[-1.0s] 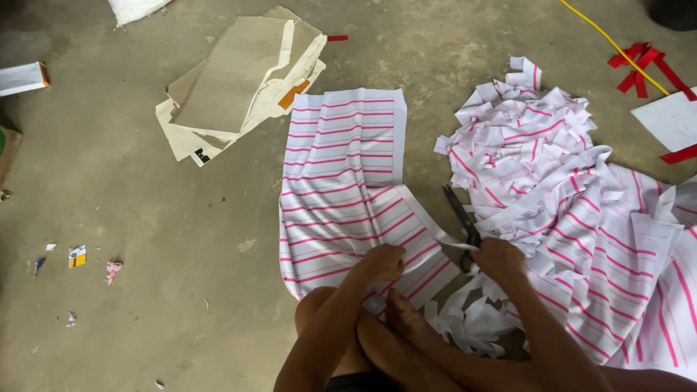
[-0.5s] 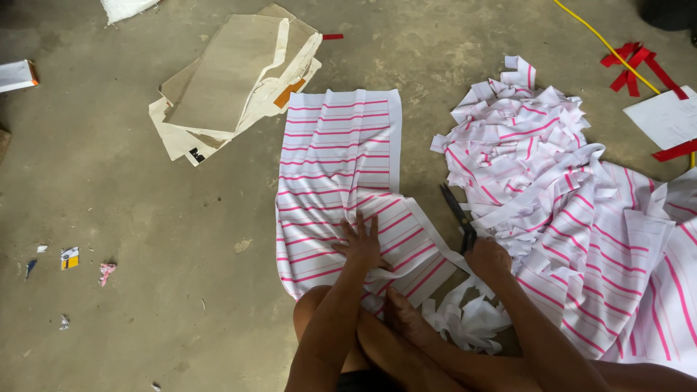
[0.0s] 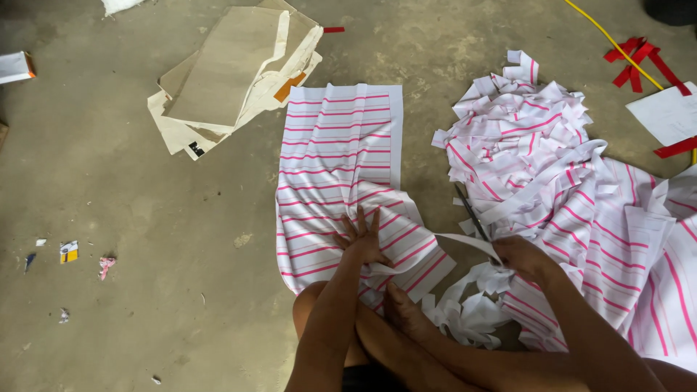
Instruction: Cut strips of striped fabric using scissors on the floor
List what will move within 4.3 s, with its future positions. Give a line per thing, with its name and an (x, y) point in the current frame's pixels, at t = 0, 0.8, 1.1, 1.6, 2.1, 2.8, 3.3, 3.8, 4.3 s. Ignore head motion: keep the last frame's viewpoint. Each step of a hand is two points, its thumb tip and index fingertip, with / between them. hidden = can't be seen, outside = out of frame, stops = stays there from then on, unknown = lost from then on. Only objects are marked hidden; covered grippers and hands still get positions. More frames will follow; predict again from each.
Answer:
black scissors: (478, 225) (473, 232) (470, 268) (471, 290) (491, 279) (477, 287) (470, 283) (459, 272) (456, 271)
left hand: (394, 269)/(376, 209) (394, 182)/(398, 184) (389, 150)/(385, 147) (395, 164)/(395, 145) (435, 272)/(433, 278) (425, 271)/(426, 271) (420, 257)/(393, 212) (420, 266)/(395, 213) (418, 268)/(395, 214)
right hand: (488, 248)/(489, 255) (471, 276)/(470, 267) (475, 311)/(475, 300) (478, 329)/(485, 330) (482, 299)/(490, 312) (474, 303)/(483, 318) (465, 299)/(487, 321) (450, 290)/(470, 301) (450, 289)/(465, 302)

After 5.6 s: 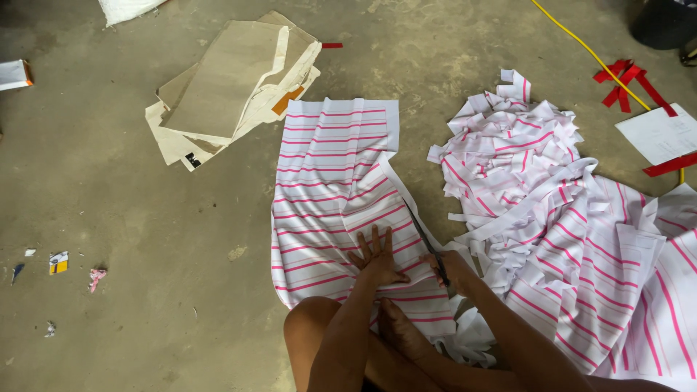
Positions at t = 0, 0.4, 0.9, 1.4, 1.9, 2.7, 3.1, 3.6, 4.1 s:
black scissors: (427, 242) (423, 234) (418, 222) (419, 217) (423, 216) (483, 240) (481, 242) (484, 248) (484, 248)
pink-striped white fabric piece: (348, 212) (348, 212) (347, 212) (347, 211) (346, 211) (356, 218) (354, 219) (351, 229) (349, 240)
left hand: (406, 281)/(388, 228) (406, 281)/(388, 228) (408, 281)/(388, 227) (409, 280)/(387, 228) (410, 281)/(387, 228) (410, 284)/(413, 282) (361, 232)/(370, 224) (372, 249)/(370, 248) (372, 243)/(382, 235)
right hand: (419, 258)/(430, 268) (414, 248)/(426, 258) (410, 237)/(422, 247) (413, 231)/(424, 241) (418, 234)/(429, 242) (485, 266)/(499, 268) (483, 273)/(489, 276) (427, 242)/(428, 240) (442, 253)/(446, 252)

